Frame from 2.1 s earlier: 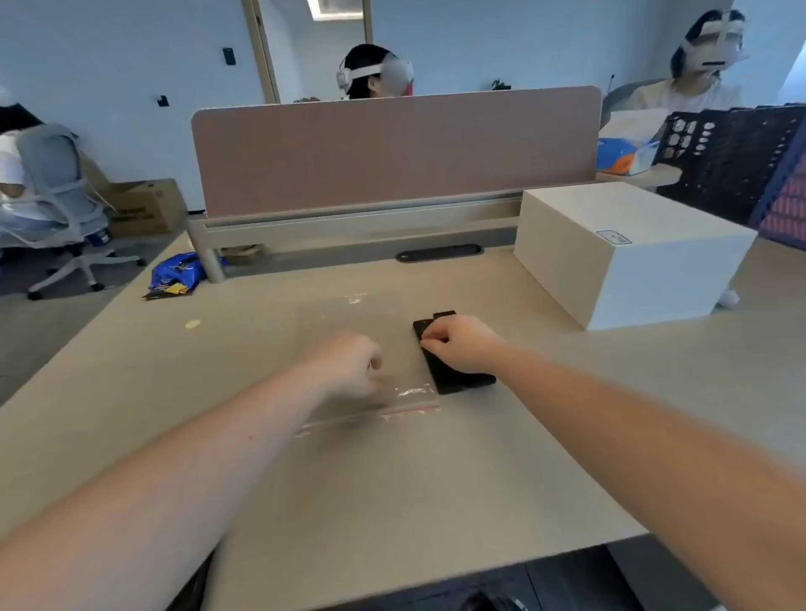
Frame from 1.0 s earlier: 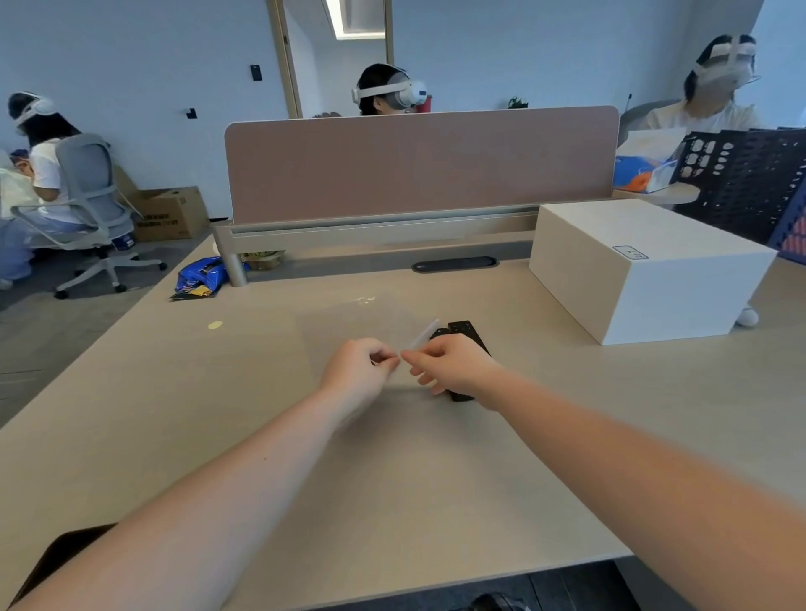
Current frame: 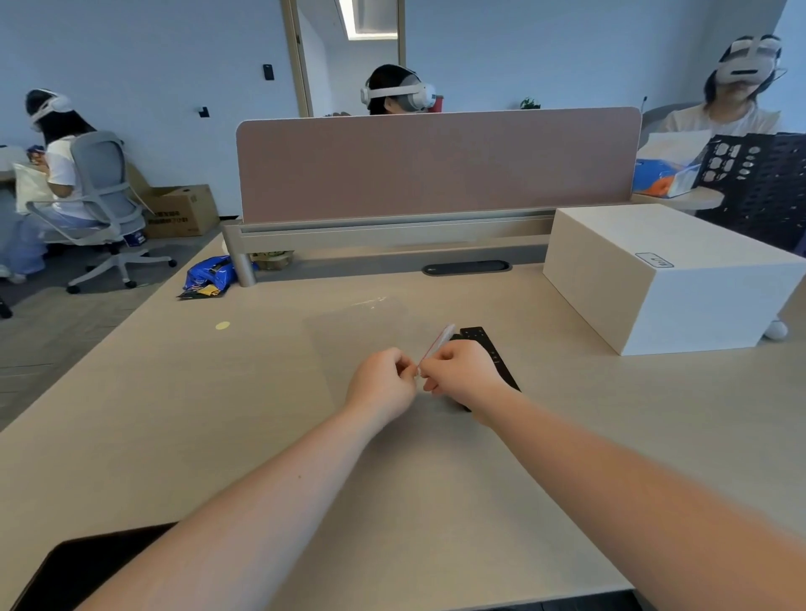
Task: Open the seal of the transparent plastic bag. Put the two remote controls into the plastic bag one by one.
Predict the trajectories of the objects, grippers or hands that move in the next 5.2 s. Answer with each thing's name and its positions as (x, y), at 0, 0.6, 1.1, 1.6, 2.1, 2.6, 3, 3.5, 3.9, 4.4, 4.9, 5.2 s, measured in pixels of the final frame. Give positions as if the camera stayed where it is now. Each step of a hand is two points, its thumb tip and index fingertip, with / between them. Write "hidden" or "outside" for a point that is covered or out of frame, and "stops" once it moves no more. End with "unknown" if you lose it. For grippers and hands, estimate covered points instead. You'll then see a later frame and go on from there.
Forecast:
transparent zip plastic bag: (373, 345) (388, 351) (395, 345) (398, 343) (389, 351) (385, 346) (378, 339) (380, 340) (386, 341) (397, 342) stops
shorter black remote control: (463, 370) (463, 370) (463, 370) (463, 370) (463, 368) (472, 303) (420, 365) (414, 383) (415, 362) (380, 364) (369, 339) (367, 337)
left hand: (411, 366)/(412, 375) (349, 320)/(349, 327) (381, 351)/(369, 333) (368, 351)/(381, 342) (357, 379)/(369, 380) (350, 385)/(379, 375) (352, 344)/(352, 342) (338, 354)/(354, 354) (381, 361)/(391, 361) (375, 370)/(389, 374) (372, 370)/(383, 372) (369, 375)/(379, 380)
right hand: (429, 367)/(425, 376) (448, 380)/(450, 382) (459, 376)/(459, 381) (446, 382)/(463, 390) (458, 387)/(470, 382) (482, 321)/(487, 312) (439, 377)/(439, 375) (431, 401)/(434, 380) (414, 372)/(425, 386) (388, 396)/(390, 392) (389, 371)/(386, 378) (402, 383)/(393, 377)

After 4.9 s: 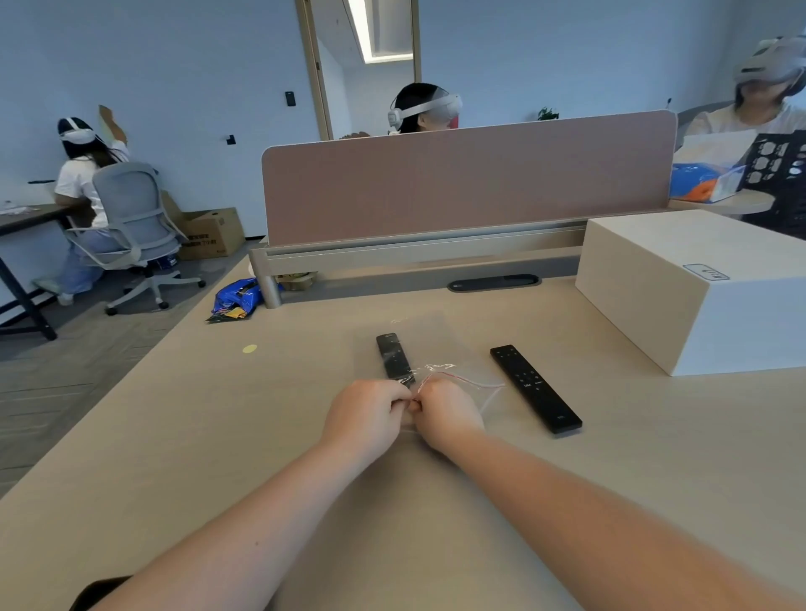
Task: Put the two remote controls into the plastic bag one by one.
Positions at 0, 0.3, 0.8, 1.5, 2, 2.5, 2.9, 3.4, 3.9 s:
transparent zip plastic bag: (421, 365) (424, 363) (432, 376) (436, 377) (432, 374) (427, 372) stops
longer black remote control: (535, 388) (535, 388) (538, 390) (485, 361) (509, 435) (449, 388) (420, 370) (416, 360) (415, 355)
left hand: (402, 396)/(414, 398) (399, 402)/(409, 407) (409, 397)/(415, 403) (405, 388)/(413, 393) (413, 384)/(416, 390) (420, 394)/(423, 398) (411, 396)/(416, 399) (411, 400)/(413, 406) (428, 430)/(415, 407)
right hand: (419, 397)/(415, 403) (433, 409)/(423, 401) (539, 400)/(553, 380) (513, 378)/(513, 351) (527, 445)/(530, 452) (452, 404)/(453, 413) (431, 397)/(436, 414) (443, 403)/(435, 401) (466, 412)/(451, 418)

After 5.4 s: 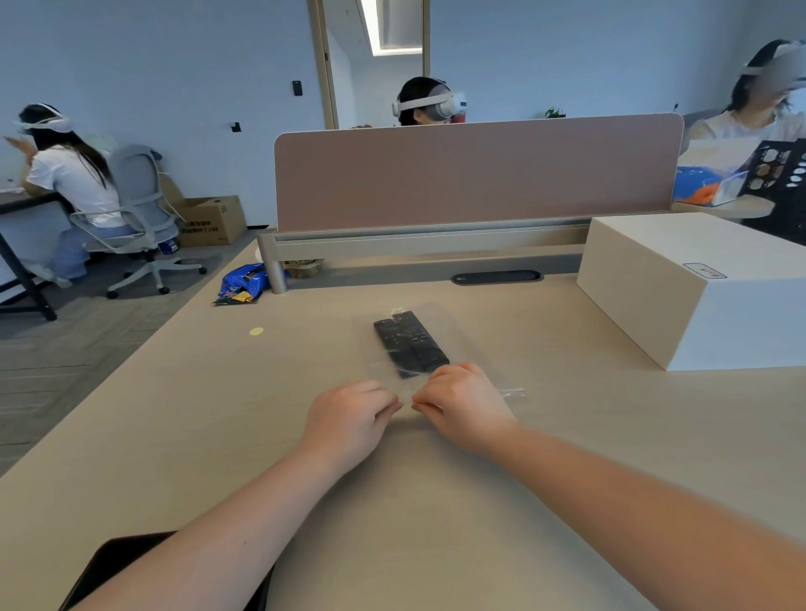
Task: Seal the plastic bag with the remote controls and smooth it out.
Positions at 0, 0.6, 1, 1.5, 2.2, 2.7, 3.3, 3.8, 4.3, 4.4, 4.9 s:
transparent zip plastic bag: (431, 359) (430, 359) (429, 359) (424, 359) (423, 362) (426, 369) (426, 372) (436, 366) (511, 337) (524, 333) (547, 324)
shorter black remote control: (395, 348) (395, 348) (396, 348) (396, 348) (394, 350) (397, 351) (397, 351) (408, 346) (490, 316) (504, 313) (534, 304)
longer black remote control: (421, 341) (420, 342) (420, 342) (420, 341) (420, 344) (422, 345) (422, 345) (433, 340) (512, 313) (525, 310) (555, 302)
left hand: (401, 399)/(392, 406) (396, 398)/(390, 408) (395, 402)/(383, 414) (386, 397)/(385, 405) (368, 400)/(360, 412) (382, 415)/(371, 419) (362, 370)/(359, 374) (385, 357)/(389, 353) (467, 322)/(468, 320) (480, 318)/(481, 315) (506, 311)/(507, 307)
right hand: (420, 416)/(422, 425) (413, 404)/(423, 421) (430, 411)/(428, 419) (466, 394)/(470, 407) (540, 416)/(535, 420) (556, 446)/(547, 433) (490, 359)/(492, 359) (482, 348)/(486, 350) (561, 322)/(562, 328) (573, 319)/(575, 323) (614, 314)/(604, 304)

